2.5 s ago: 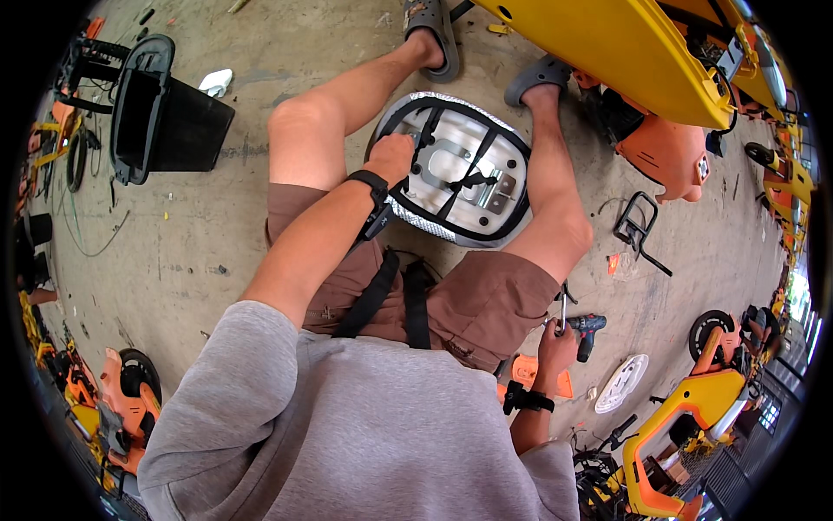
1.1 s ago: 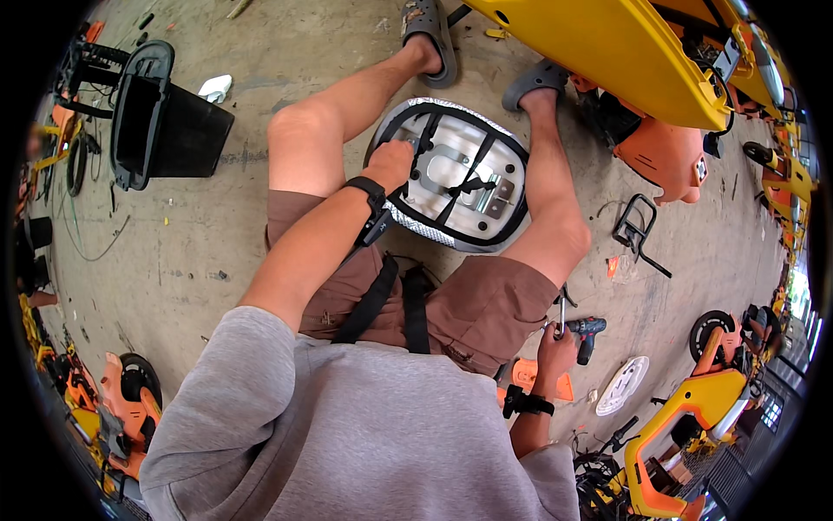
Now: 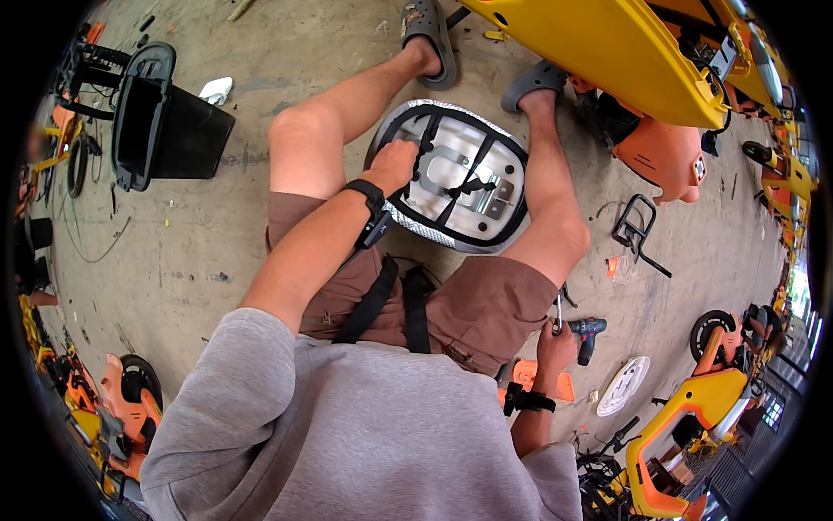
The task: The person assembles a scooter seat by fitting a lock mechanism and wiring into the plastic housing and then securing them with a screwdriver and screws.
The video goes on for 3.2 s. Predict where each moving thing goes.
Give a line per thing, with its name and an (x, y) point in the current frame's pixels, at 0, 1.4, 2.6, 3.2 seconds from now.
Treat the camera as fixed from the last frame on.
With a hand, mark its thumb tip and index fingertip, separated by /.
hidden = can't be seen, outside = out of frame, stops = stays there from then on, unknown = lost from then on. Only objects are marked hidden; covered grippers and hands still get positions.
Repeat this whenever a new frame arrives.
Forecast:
metal T-handle socket wrench: (560, 317) (560, 318) (492, 144) (455, 127)
left hand: (409, 156)/(409, 159) (409, 159)/(410, 159) (449, 218)/(430, 162) (449, 212)/(428, 159)
right hand: (552, 318)/(558, 325) (553, 319)/(558, 325) (516, 148)/(511, 144) (462, 129)/(475, 133)

